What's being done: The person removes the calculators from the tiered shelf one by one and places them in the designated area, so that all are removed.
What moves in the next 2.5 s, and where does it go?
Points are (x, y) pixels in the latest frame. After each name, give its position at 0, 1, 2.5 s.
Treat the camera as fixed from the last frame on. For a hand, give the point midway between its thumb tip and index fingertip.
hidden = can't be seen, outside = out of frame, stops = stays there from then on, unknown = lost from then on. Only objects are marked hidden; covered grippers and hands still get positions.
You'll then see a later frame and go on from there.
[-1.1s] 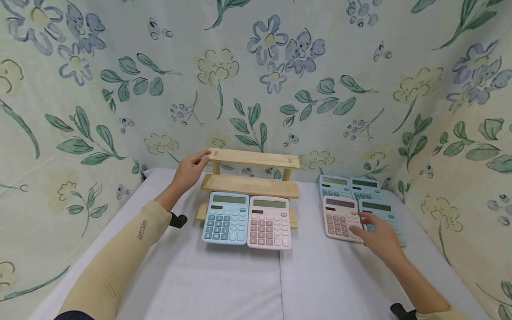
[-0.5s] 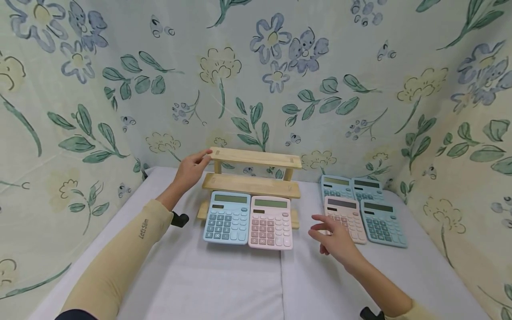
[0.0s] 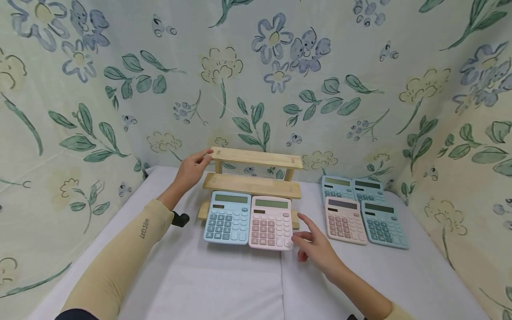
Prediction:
pink calculator: (271, 222) (271, 222) (294, 224)
right hand: (299, 226) (293, 230) (321, 234)

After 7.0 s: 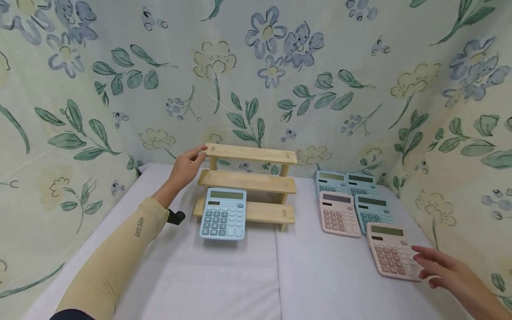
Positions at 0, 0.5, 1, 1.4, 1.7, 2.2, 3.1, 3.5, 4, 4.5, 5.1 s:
right hand: (419, 255) (369, 236) (328, 232) (295, 228) (280, 228) (264, 225) (245, 221) (240, 222) (242, 221) (243, 222) (251, 222)

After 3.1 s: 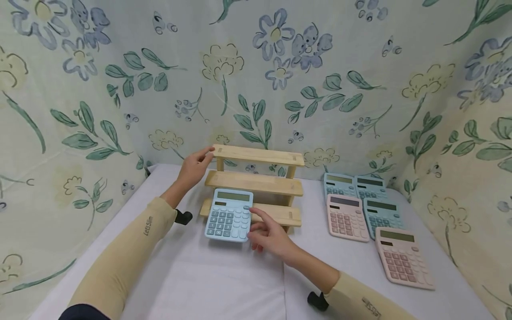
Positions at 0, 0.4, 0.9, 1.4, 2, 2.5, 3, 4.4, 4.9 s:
light blue calculator: (230, 214) (229, 215) (232, 215) (233, 214) (239, 217) (261, 216) (290, 222) (352, 261) (361, 261)
right hand: (251, 222) (246, 224) (248, 222) (249, 224) (257, 224) (281, 225) (311, 231) (375, 270) (384, 272)

